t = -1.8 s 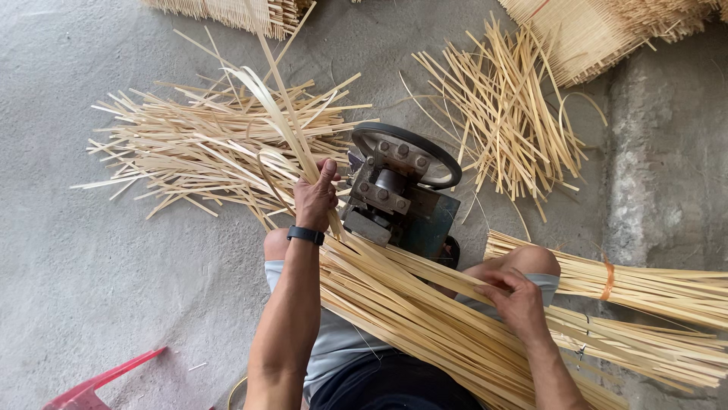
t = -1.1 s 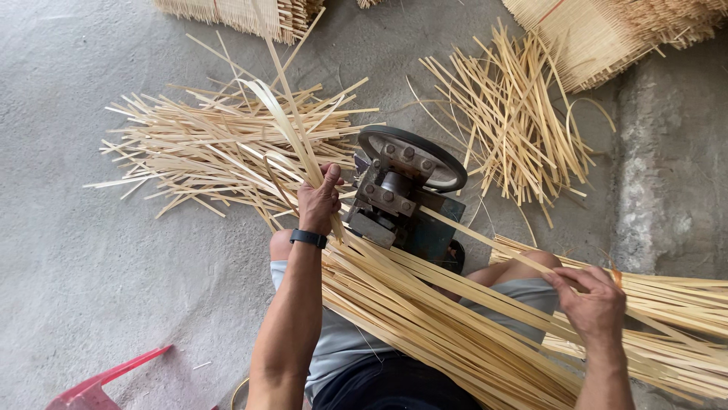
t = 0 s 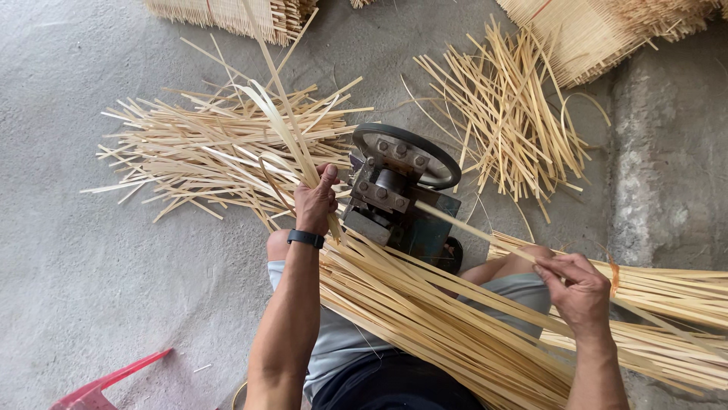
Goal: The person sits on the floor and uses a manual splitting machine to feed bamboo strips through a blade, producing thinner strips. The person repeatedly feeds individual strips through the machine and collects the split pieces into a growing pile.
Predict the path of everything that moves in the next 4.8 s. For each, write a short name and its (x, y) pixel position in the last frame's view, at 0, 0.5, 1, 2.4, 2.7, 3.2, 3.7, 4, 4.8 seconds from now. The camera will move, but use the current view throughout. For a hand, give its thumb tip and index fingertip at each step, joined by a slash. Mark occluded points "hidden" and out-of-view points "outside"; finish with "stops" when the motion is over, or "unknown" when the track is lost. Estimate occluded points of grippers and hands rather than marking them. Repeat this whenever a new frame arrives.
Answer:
flat bamboo strip: (537, 261) (493, 234) hidden hidden hidden hidden hidden hidden hidden
flat bamboo strip: hidden hidden hidden (526, 280) (532, 261) (473, 229) hidden hidden hidden
flat bamboo strip: hidden hidden hidden hidden hidden hidden (548, 271) (506, 251) hidden
right hand: (537, 270)/(538, 263) (480, 258)/(483, 252) (501, 284)/(500, 278) (530, 287)/(535, 285) (533, 271)/(538, 265) (459, 289)/(460, 284) (553, 276)/(555, 273) (500, 251)/(499, 245) (472, 277)/(471, 277)

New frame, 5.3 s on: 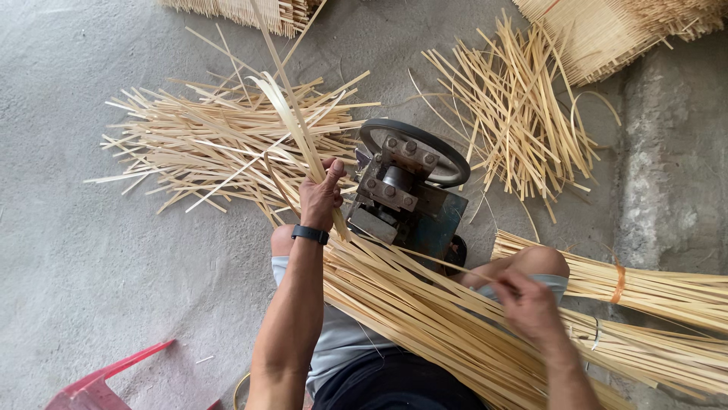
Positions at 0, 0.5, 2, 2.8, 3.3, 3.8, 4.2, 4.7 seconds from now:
handful of thin split bamboo strips: (305, 145) (314, 145) (310, 143) (287, 134) (287, 144) (289, 141) (289, 147) (291, 150)
flat bamboo strip: (496, 281) (501, 247) hidden hidden hidden hidden hidden hidden
flat bamboo strip: hidden hidden hidden (535, 268) (488, 242) hidden hidden hidden
flat bamboo strip: hidden hidden hidden hidden hidden (479, 273) (529, 258) (470, 234)
left hand: (337, 163)/(338, 161) (346, 163)/(346, 162) (343, 161)/(341, 158) (314, 146)/(321, 152) (318, 150)/(324, 162) (310, 152)/(324, 163) (319, 153)/(325, 168) (323, 156)/(327, 162)
right hand: (494, 289)/(493, 289) (497, 251)/(500, 242) (477, 247)/(485, 233) (533, 274)/(536, 269) (480, 254)/(486, 240) (486, 287)/(489, 283) (527, 265)/(539, 258) (454, 295)/(453, 278)

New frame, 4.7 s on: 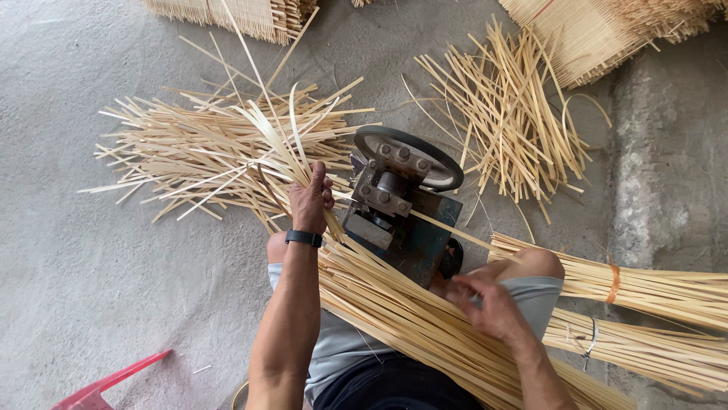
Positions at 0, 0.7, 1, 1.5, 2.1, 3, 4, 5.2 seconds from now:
handful of thin split bamboo strips: (287, 157) (280, 160) (274, 166) (274, 164) (272, 175) (242, 186) (301, 141) (287, 158)
flat bamboo strip: hidden (469, 297) (533, 268) (480, 232) hidden hidden hidden hidden
flat bamboo strip: hidden hidden hidden hidden hidden hidden (465, 285) (499, 250)
left hand: (319, 163)/(322, 168) (312, 166)/(316, 170) (306, 171)/(310, 175) (309, 173)/(311, 175) (298, 178)/(307, 190) (278, 202)/(284, 200) (326, 159)/(332, 154) (322, 162)/(320, 169)
right hand: (451, 299)/(450, 282) (467, 298)/(466, 293) (536, 273)/(544, 265) (469, 254)/(478, 242) (471, 281)/(473, 276) (487, 271)/(488, 268) (467, 279)/(470, 270) (498, 250)/(502, 248)

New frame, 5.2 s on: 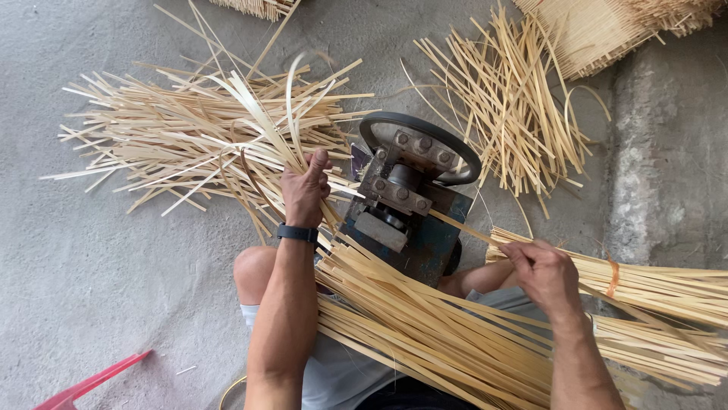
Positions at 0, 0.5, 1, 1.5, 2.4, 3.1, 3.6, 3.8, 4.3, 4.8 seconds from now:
handful of thin split bamboo strips: (281, 146) (299, 131) (263, 135) (279, 139) (281, 140) (283, 136) (277, 136) (281, 136) stops
flat bamboo strip: (505, 247) (345, 168) hidden hidden hidden hidden hidden hidden hidden hidden
flat bamboo strip: hidden hidden (534, 283) (503, 244) hidden hidden hidden hidden hidden hidden
flat bamboo strip: hidden hidden hidden hidden (557, 261) (444, 207) hidden hidden hidden hidden
flat bamboo strip: hidden hidden hidden hidden hidden hidden (566, 268) (529, 254) (499, 232) hidden
left hand: (320, 152)/(317, 159) (333, 145)/(349, 154) (288, 142)/(298, 149) (316, 145)/(319, 148) (301, 144)/(312, 141) (309, 143)/(318, 149) (302, 142)/(309, 150) (311, 144)/(312, 142) (320, 147)/(318, 145) (318, 148)/(316, 145)
right hand: (505, 248)/(508, 245) (481, 274)/(488, 264) (540, 291)/(536, 280) (493, 256)/(495, 245) (562, 268)/(570, 261) (465, 320)/(470, 319) (567, 278)/(573, 272) (526, 262)/(536, 251) (456, 313)/(459, 305) (516, 295)/(514, 289)

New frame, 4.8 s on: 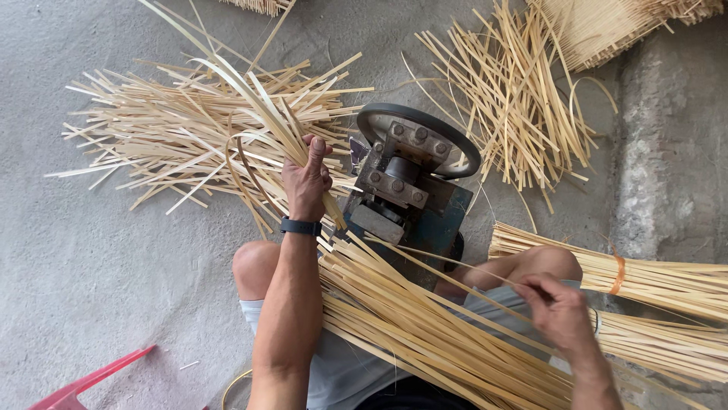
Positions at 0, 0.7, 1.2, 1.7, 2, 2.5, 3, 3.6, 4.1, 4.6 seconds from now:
handful of thin split bamboo strips: (284, 130) (285, 130) (286, 130) (287, 130) (288, 129) (288, 129) (291, 124) (276, 125) (260, 133) (266, 129)
flat bamboo strip: (516, 285) (501, 231) hidden hidden hidden hidden hidden hidden hidden hidden
flat bamboo strip: hidden hidden (543, 270) (505, 228) (448, 204) hidden hidden hidden hidden hidden
flat bamboo strip: hidden hidden hidden hidden (469, 302) (561, 254) (509, 236) hidden hidden hidden
flat bamboo strip: hidden hidden hidden hidden hidden hidden hidden (467, 312) (493, 309) (567, 281)
left hand: (316, 142)/(315, 139) (320, 141)/(319, 137) (322, 141)/(322, 140) (323, 142)/(321, 141) (324, 141)/(321, 139) (325, 141)/(322, 138) (322, 139)/(341, 151) (303, 136)/(315, 141) (285, 134)/(296, 151) (293, 137)/(307, 157)
right hand: (519, 290)/(517, 284) (475, 257)/(480, 248) (543, 271)/(543, 270) (458, 252)/(463, 239) (465, 306)/(467, 304) (561, 258)/(569, 250) (506, 247)/(530, 226) (467, 310)/(467, 306) (492, 316)/(490, 309) (572, 281)/(567, 288)

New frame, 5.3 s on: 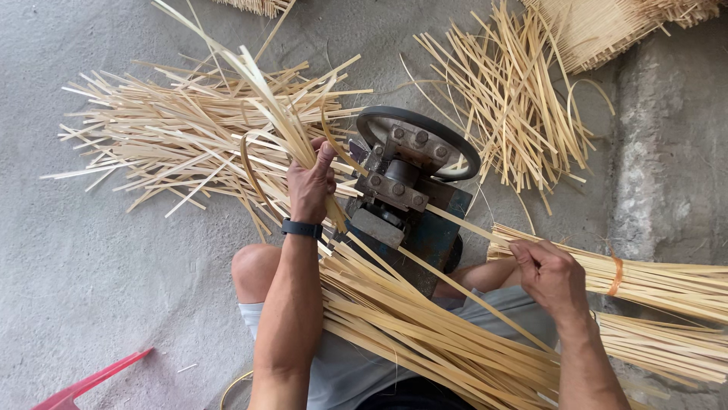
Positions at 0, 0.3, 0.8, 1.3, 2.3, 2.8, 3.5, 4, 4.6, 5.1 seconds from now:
handful of thin split bamboo strips: (290, 130) (304, 123) (279, 131) (288, 135) (256, 135) (276, 137) (289, 133) (256, 137) (286, 129) (276, 126)
flat bamboo strip: (510, 246) (349, 153) hidden hidden hidden hidden hidden hidden hidden hidden
flat bamboo strip: (483, 304) (483, 304) (554, 285) (497, 236) hidden hidden hidden hidden hidden hidden
flat bamboo strip: hidden hidden hidden hidden (569, 283) (528, 254) hidden hidden hidden hidden
flat bamboo strip: hidden hidden hidden hidden hidden hidden (471, 301) (574, 267) (518, 247) hidden
left hand: (327, 146)/(327, 140) (336, 149)/(339, 139) (307, 138)/(318, 151) (328, 147)/(322, 142) (283, 139)/(300, 142) (312, 144)/(315, 149) (317, 140)/(335, 151) (278, 142)/(295, 144) (313, 144)/(323, 149) (300, 139)/(314, 146)
right hand: (511, 247)/(513, 242) (483, 278)/(486, 267) (558, 284)/(549, 286) (499, 243)/(500, 235) (573, 286)/(571, 285) (530, 260)/(531, 249) (471, 308)/(467, 303) (576, 269)/(581, 267) (512, 256)/(524, 242) (494, 319)/(491, 314)

